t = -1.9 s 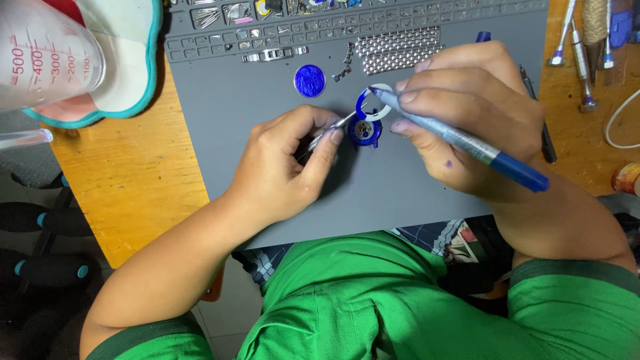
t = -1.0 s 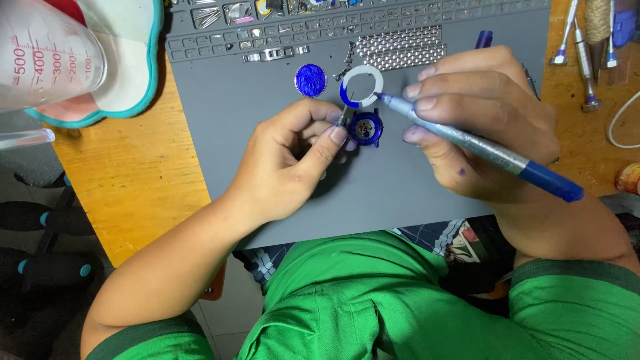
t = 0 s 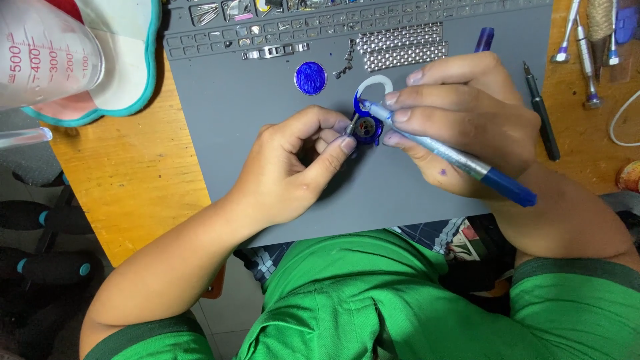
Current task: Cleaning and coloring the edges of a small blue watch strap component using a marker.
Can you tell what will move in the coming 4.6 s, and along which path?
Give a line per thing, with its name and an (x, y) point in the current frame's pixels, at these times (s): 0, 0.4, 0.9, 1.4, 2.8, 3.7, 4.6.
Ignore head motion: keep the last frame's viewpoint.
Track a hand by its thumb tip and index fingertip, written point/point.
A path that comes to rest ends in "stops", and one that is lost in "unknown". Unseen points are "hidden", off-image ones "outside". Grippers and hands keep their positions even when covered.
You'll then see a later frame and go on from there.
blue and silver marker: (448, 153) (464, 145) (463, 145) (459, 148) (495, 137) (464, 164) (458, 166)
white and blue plastic ring: (374, 96) (374, 96) (374, 97) (375, 99) (368, 96) (357, 110) (368, 118)
metal tweezer-like gripping tool: (351, 128) (351, 129) (351, 130) (351, 131) (349, 132) (357, 155) (357, 158)
left hand: (350, 142)/(349, 135) (350, 144)/(349, 137) (351, 146)/(350, 138) (351, 147)/(349, 138) (352, 147)/(345, 138) (360, 158)/(353, 152) (364, 164)/(356, 155)
right hand: (387, 130)/(400, 118) (391, 127)/(407, 110) (397, 129)/(410, 109) (396, 128)/(411, 111) (421, 114)/(440, 100) (404, 153)/(406, 138) (395, 148)/(399, 137)

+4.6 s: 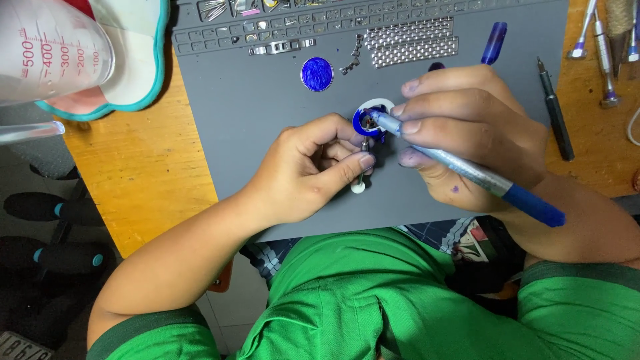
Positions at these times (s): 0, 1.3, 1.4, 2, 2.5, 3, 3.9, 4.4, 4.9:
blue and silver marker: (464, 167) (520, 119) (514, 118) (602, 250) outside (552, 225) (425, 97) (427, 100) (429, 107)
white and blue plastic ring: (374, 117) (361, 101) (359, 106) (368, 112) (365, 121) (358, 127) (364, 119) (365, 118) (368, 123)
metal tweezer-like gripping tool: (363, 157) (330, 122) (327, 125) (333, 124) (332, 138) (328, 140) hidden hidden hidden
left hand: (370, 163)/(362, 154) (347, 149)/(337, 103) (362, 160)/(331, 94) (368, 155)/(333, 92) (363, 162)/(330, 101) (364, 166)/(322, 97) (364, 147)/(343, 97) (365, 147)/(348, 99) (367, 151)/(351, 102)
right hand: (400, 147)/(404, 137) (454, 115)/(459, 89) (451, 114)/(458, 87) (550, 319)/(558, 285) outside (472, 254)/(488, 208) (374, 124)/(388, 90) (379, 122)/(394, 89) (378, 130)/(391, 94)

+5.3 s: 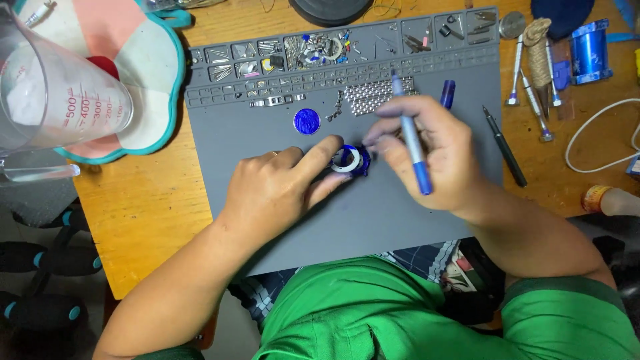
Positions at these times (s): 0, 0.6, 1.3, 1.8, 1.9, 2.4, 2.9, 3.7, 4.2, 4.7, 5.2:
blue and silver marker: (411, 133) (414, 165) (412, 166) (414, 168) stops
white and blue plastic ring: (346, 158) (337, 152) (336, 151) (337, 152) (336, 153) (336, 153) (336, 153) stops
left hand: (345, 176)/(332, 142) (340, 169)/(324, 135) (339, 169)/(327, 135) (338, 170)/(327, 135) (337, 171)/(325, 135) (335, 174)/(326, 137) (335, 175)/(325, 137) (336, 171)/(323, 136) stops
right hand: (382, 142)/(381, 114) (379, 164)/(374, 146) (376, 169)/(372, 149) (378, 170)/(375, 155) (377, 172)/(375, 151) (378, 176)/(374, 156) (382, 177)/(379, 157) (381, 173)/(379, 152) (375, 167)/(376, 147) (380, 164)/(378, 150) (378, 168)/(376, 157)

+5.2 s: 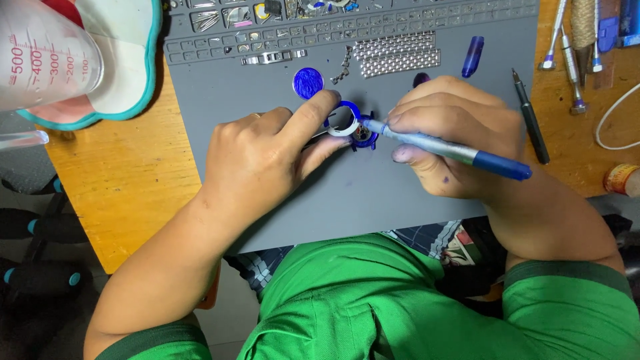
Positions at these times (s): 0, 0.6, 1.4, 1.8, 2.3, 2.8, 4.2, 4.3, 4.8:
blue and silver marker: (443, 148) (443, 152) (425, 120) (404, 134) (403, 129) (418, 124) (439, 152) stops
white and blue plastic ring: (342, 118) (342, 117) (343, 122) (348, 130) (351, 127) (343, 120) (332, 106) stops
metal tweezer-like gripping tool: (320, 134) (319, 136) (315, 139) (318, 142) (320, 138) (314, 131) (307, 116) stops
left hand: (344, 140)/(326, 98) (344, 140)/(326, 96) (344, 147)/(327, 101) (348, 153)/(332, 108) (344, 153)/(335, 106) (337, 147)/(327, 99) (328, 128)/(314, 88) stops
right hand: (396, 144)/(393, 130) (395, 148)/(392, 133) (385, 130)/(393, 116) (365, 148)/(371, 128) (372, 138)/(373, 124) (382, 130)/(388, 114) (394, 141)/(388, 123) (397, 139)/(389, 123) (398, 144)/(389, 136)

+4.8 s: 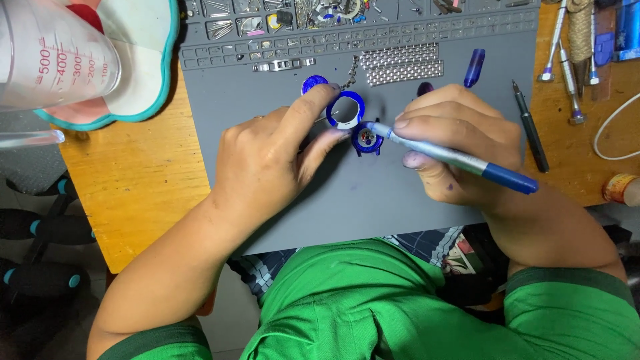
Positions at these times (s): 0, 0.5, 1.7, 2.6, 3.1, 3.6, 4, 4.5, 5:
blue and silver marker: (448, 156) (444, 156) (410, 125) (431, 127) (447, 154) (448, 155) (444, 159) (441, 162) (439, 158)
white and blue plastic ring: (345, 110) (345, 110) (354, 121) (353, 121) (347, 113) (348, 113) (346, 110) (346, 111) (348, 115)
metal tweezer-like gripping tool: (320, 120) (319, 120) (327, 136) (326, 138) (319, 131) stops
left hand: (340, 130)/(328, 92) (341, 129)/(328, 92) (350, 144)/(338, 104) (345, 144)/(339, 101) (337, 134)/(331, 94) stops
right hand: (408, 144)/(399, 136) (404, 146)/(395, 133) (372, 143)/(385, 113) (400, 129)/(405, 114) (405, 143)/(400, 126) (406, 146)/(398, 129) (401, 149)/(395, 135) (399, 160)/(393, 135) (394, 155)/(391, 132)

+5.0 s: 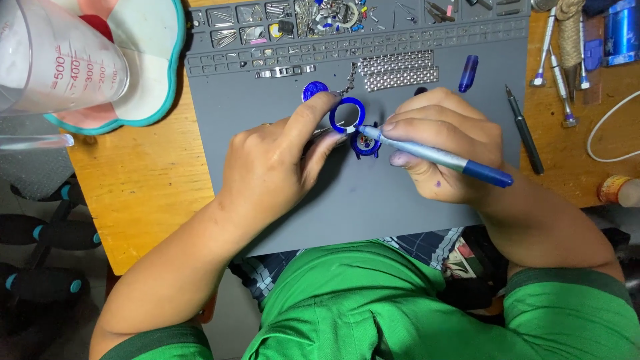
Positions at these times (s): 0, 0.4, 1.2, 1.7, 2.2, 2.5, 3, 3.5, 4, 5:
blue and silver marker: (433, 155) (431, 157) (429, 161) (430, 159) (461, 148) (435, 129) (430, 134) (453, 151) (442, 155) (431, 162)
right hand: (390, 153)/(388, 131) (391, 150)/(386, 135) (390, 154)/(383, 139) (389, 155)/(383, 134) (425, 143)/(421, 121) (416, 136)/(409, 105) (412, 140)/(405, 115) (419, 151)/(402, 120) (407, 154)/(393, 126) (397, 164)/(381, 137)

